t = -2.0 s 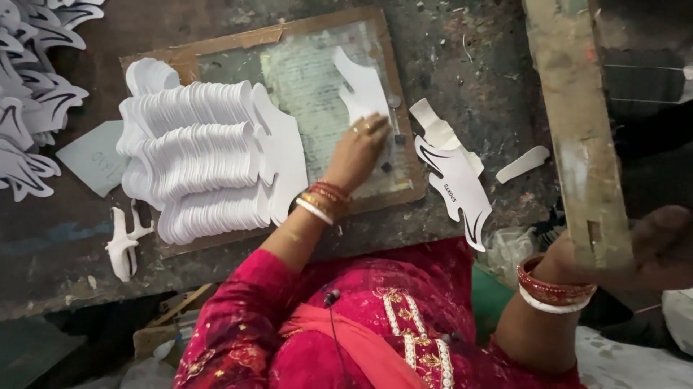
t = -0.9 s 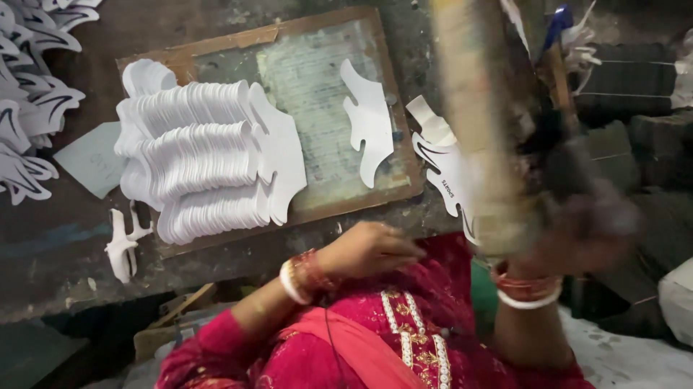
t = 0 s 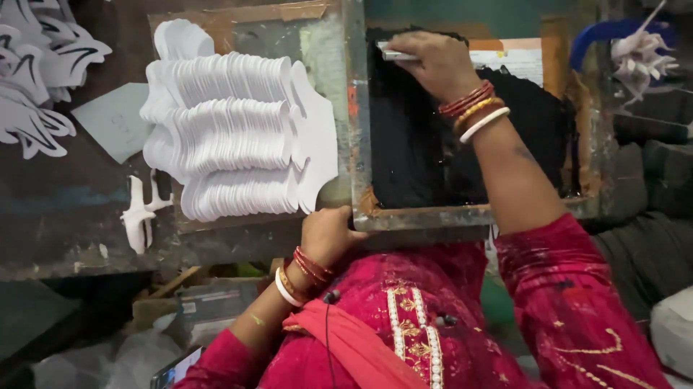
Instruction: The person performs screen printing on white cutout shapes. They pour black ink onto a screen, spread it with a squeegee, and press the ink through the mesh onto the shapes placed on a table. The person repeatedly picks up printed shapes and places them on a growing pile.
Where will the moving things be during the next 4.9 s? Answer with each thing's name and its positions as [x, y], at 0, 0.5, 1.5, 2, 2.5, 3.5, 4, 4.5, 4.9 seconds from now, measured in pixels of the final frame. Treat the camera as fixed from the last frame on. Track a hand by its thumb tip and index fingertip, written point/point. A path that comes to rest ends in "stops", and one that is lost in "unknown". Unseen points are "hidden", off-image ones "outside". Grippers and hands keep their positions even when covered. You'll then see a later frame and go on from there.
wooden screen printing frame: [471, 76] [474, 68] [625, 102] [653, 117] [657, 129] [469, 72] [474, 56] [606, 84] [635, 78]
small squeegee: [398, 52] [422, 200] hidden hidden hidden [398, 69] [421, 193] hidden hidden
white cutout shape: [317, 135] [317, 135] [311, 120] [386, 122] [406, 103] hidden hidden [411, 116] [411, 116]
left hand: [371, 233]/[346, 224] [373, 242]/[357, 226] [320, 151]/[317, 129] [393, 161]/[395, 152] [411, 158]/[423, 139] [366, 232]/[344, 223] [373, 241]/[357, 223] [387, 94]/[382, 88] [314, 81]/[293, 58]
right hand: [398, 62]/[393, 49] [433, 220]/[423, 204] [622, 232]/[651, 245] [642, 224]/outside [671, 247]/outside [401, 83]/[388, 72] [434, 218]/[425, 201] [625, 217]/[660, 231] [639, 227]/outside

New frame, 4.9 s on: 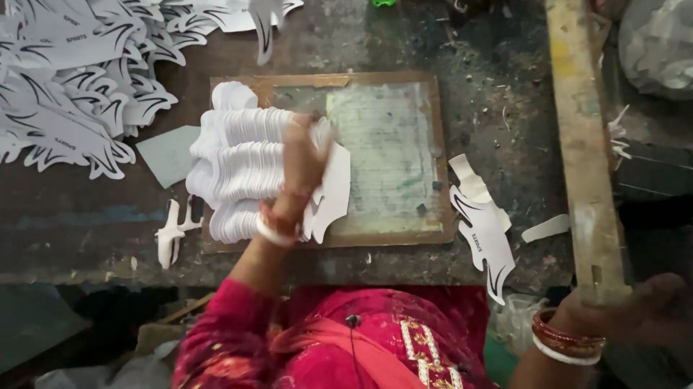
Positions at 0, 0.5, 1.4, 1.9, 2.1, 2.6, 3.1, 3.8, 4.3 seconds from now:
wooden screen printing frame: [601, 146] [608, 150] [627, 178] [565, 164] [496, 142] [467, 134] [465, 128] [577, 158] [610, 180]
small squeegee: hidden hidden hidden hidden [471, 230] [412, 173] [408, 180] hidden hidden
white cutout shape: [335, 184] [336, 169] [415, 156] [415, 162] [415, 162] [415, 162] [415, 162] [415, 162] hidden
left hand: [333, 133]/[318, 115] [344, 213]/[344, 204] [416, 200]/[428, 187] [417, 232]/[430, 221] [385, 240]/[387, 242] [372, 266]/[350, 257] [372, 269]/[354, 257] [387, 181]/[386, 180] [332, 166]/[325, 153]
right hand: [620, 277]/[672, 279] [640, 287]/[681, 290] [685, 294]/outside [618, 265]/[639, 269] [492, 240]/[489, 233] [410, 178]/[408, 167] [421, 189]/[406, 182] [587, 276]/[616, 276] [617, 263]/[661, 287]

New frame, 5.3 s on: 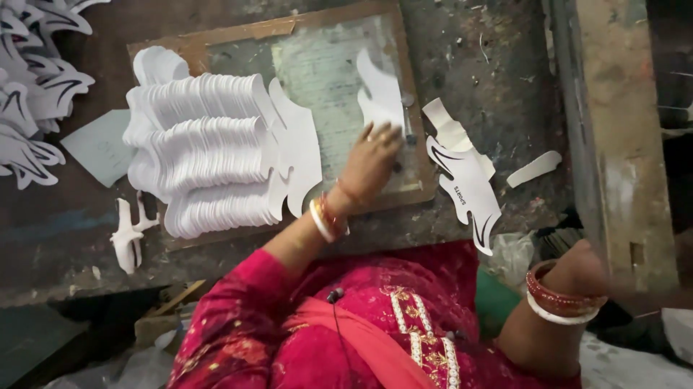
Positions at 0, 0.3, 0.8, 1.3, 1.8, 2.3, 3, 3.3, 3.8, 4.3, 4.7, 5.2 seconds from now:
wooden screen printing frame: [612, 130] [602, 118] [444, 74] [438, 72] [437, 73] [459, 82] [572, 109] [608, 118] [603, 121] [500, 99] [435, 74] [433, 76]
small squeegee: hidden hidden [437, 187] [390, 156] [380, 145] hidden hidden hidden hidden hidden [375, 101] [392, 209]
white cutout shape: [382, 104] [377, 108] hidden hidden hidden [370, 121] hidden hidden hidden hidden hidden hidden
white cutout shape: [302, 148] [302, 148] [302, 148] [302, 148] [302, 148] [302, 148] [302, 148] [362, 139] [384, 103] [384, 114] hidden hidden
left hand: [389, 152]/[401, 135] [389, 160]/[400, 145] [372, 229]/[359, 219] [363, 237]/[338, 228] [358, 237]/[335, 228] [399, 258]/[404, 226] [271, 93]/[252, 77] [369, 196]/[380, 170] [390, 160]/[404, 139] [399, 207]/[410, 191] [353, 236]/[332, 229] [354, 241]/[338, 228]
right hand: [632, 211]/outside [609, 217]/[657, 227] [458, 198]/[462, 183] [394, 159]/[391, 142] [388, 157]/[375, 149] [475, 207]/[481, 196] unknown

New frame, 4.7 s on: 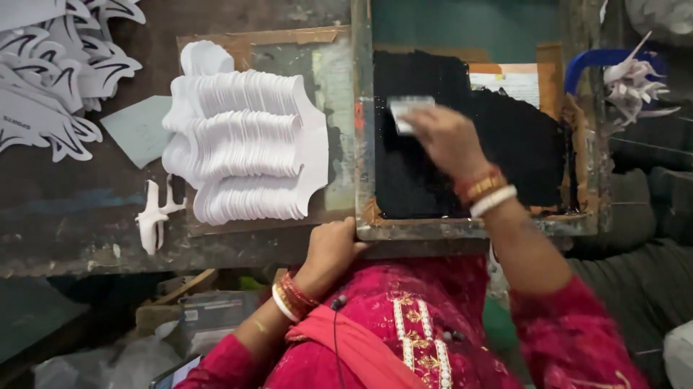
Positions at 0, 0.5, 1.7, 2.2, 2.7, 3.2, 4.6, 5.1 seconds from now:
wooden screen printing frame: [472, 95] [471, 97] [638, 140] [652, 146] [561, 123] [474, 91] [635, 131] [652, 148]
small squeegee: [412, 115] [415, 223] hidden hidden hidden [406, 88] hidden hidden
white cutout shape: [312, 148] [312, 148] [379, 154] [416, 116] [412, 125] hidden hidden hidden
white cutout shape: hidden hidden [311, 145] [311, 145] [311, 145] [311, 145] [310, 136] [412, 83]
left hand: [370, 244]/[349, 235] [372, 250]/[356, 235] [374, 207]/[384, 185] [416, 170]/[431, 151] [417, 220]/[432, 207] [367, 243]/[349, 232] [311, 149]/[309, 133] [414, 141]/[427, 115]
right hand: [415, 133]/[405, 120] [425, 238]/[409, 222] [640, 255]/[679, 284] [646, 239]/outside [609, 235]/[638, 233] [407, 104]/[400, 94] [634, 248]/[671, 273] [652, 250]/outside

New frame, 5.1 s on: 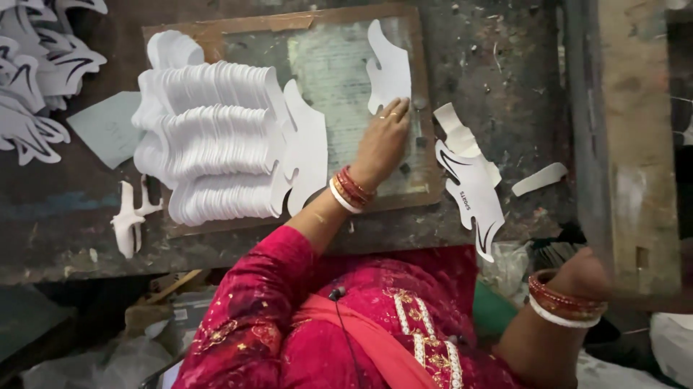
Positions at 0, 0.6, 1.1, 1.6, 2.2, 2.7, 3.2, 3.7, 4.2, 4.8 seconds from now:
wooden screen printing frame: [626, 130] [623, 129] [611, 117] [458, 80] [452, 80] [622, 97] [619, 118] [632, 128] [617, 115] [460, 73]
small squeegee: hidden hidden hidden [393, 114] [400, 210] hidden hidden hidden hidden [457, 176]
white cutout shape: [390, 76] [399, 103] [401, 109] [401, 109] [401, 109] [401, 109] hidden hidden hidden hidden
white cutout shape: [307, 146] [307, 146] [307, 146] [307, 146] [307, 146] [307, 146] [314, 132] [397, 76] [400, 106] hidden
left hand: [398, 134]/[409, 107] [412, 152]/[417, 136] [410, 193]/[421, 183] [362, 239]/[340, 227] [365, 244]/[349, 231] [383, 88]/[374, 82] [309, 160]/[310, 150] [404, 126]/[415, 107] [412, 170]/[424, 150] [364, 230]/[342, 224]
right hand: [630, 230]/[675, 248] [643, 217]/[692, 233] [661, 219]/[689, 217] [396, 129]/[386, 120] [415, 230]/[400, 213] [580, 217]/[598, 213] [613, 220]/[661, 233] [627, 234]/[674, 248] [597, 214]/[638, 218] [459, 180]/[461, 170]

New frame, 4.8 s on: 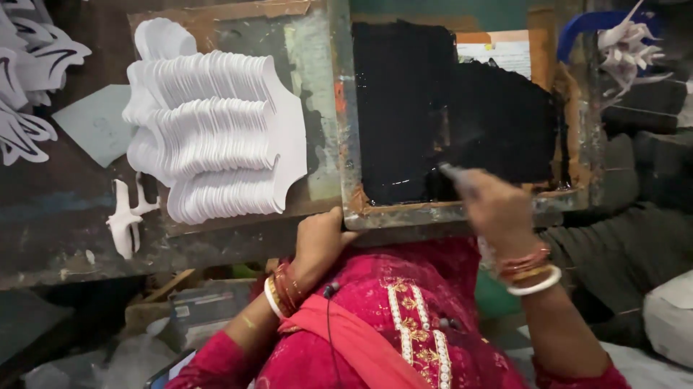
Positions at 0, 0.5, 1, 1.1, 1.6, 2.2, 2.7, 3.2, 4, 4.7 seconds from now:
wooden screen printing frame: [460, 70] [457, 75] [458, 60] [468, 61] [611, 92] [626, 115] [645, 128] [636, 118] [615, 109] [456, 68]
small squeegee: [457, 178] [385, 66] [446, 176] [476, 189] hidden hidden hidden hidden hidden [382, 74]
white cutout shape: [289, 135] [289, 135] [289, 135] [289, 135] [289, 135] [359, 150] [394, 97] [384, 58] [395, 105] hidden
left hand: [362, 232]/[339, 226] [356, 236]/[338, 227] [364, 241]/[351, 227] [379, 254]/[376, 231] [364, 82]/[358, 72] [363, 210]/[372, 188] [402, 154]/[414, 138] [401, 111]/[406, 100] [409, 162]/[416, 154] [350, 233]/[334, 221]
right hand: [459, 182]/[461, 172] [389, 81]/[380, 69] [448, 201]/[445, 188] [469, 198]/[474, 179] [615, 225]/[670, 226] [627, 253]/[663, 280] [646, 221]/[690, 249] [641, 215]/outside [584, 198]/[615, 198] [386, 88]/[374, 75]

